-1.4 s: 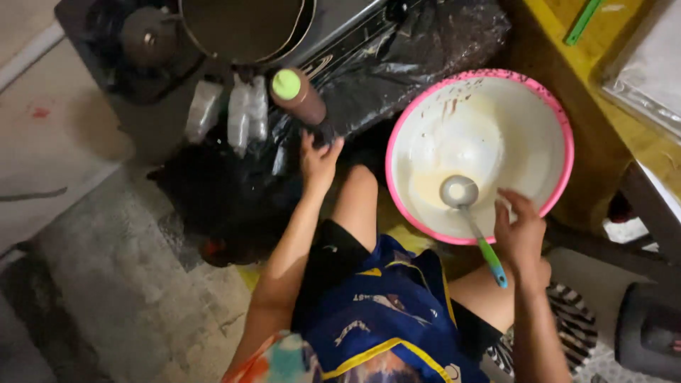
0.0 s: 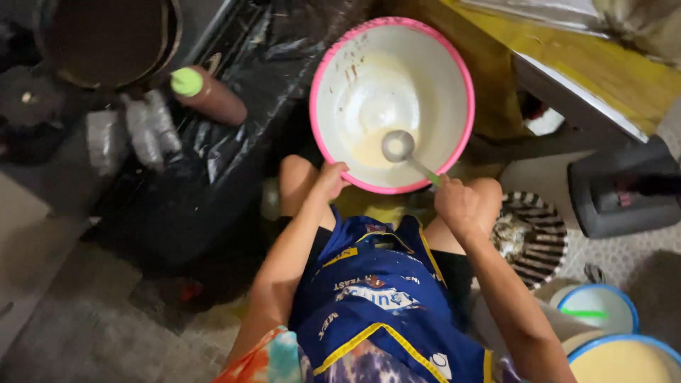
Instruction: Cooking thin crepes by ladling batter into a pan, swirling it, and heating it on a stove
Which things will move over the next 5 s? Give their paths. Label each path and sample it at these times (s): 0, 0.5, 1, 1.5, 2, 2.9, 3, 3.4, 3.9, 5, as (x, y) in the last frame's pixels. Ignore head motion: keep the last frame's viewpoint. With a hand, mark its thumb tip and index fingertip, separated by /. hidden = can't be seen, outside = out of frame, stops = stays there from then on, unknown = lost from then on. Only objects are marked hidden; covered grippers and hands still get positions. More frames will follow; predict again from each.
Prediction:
pink-rimmed white basin: (392, 105) (412, 23) outside outside outside outside hidden hidden hidden hidden
metal ladle with green handle: (420, 167) (451, 105) outside outside outside hidden hidden hidden hidden hidden
large blue-rimmed basin of batter: (625, 367) (625, 367) (625, 367) (625, 367) (625, 367) (625, 367) outside outside outside (446, 208)
left hand: (348, 165)/(349, 151) (327, 115)/(328, 92) outside outside outside (535, 209)/(515, 182) (558, 259)/(547, 226) (607, 319)/(594, 305) (622, 319)/(591, 316) (389, 134)/(382, 151)
right hand: (443, 187)/(445, 181) (503, 126)/(526, 133) outside outside outside (601, 348)/(585, 343) outside outside outside (554, 228)/(531, 233)

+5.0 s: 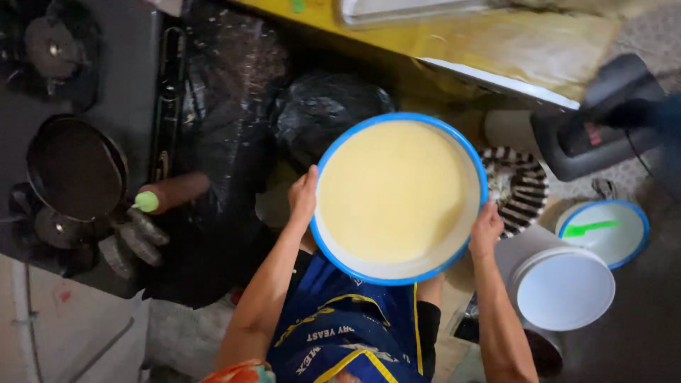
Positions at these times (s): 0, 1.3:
large blue-rimmed basin of batter: (398, 199) (344, 132)
left hand: (315, 169)/(320, 176) (258, 140)/(269, 144)
right hand: (492, 201)/(474, 207) (414, 98)/(412, 114)

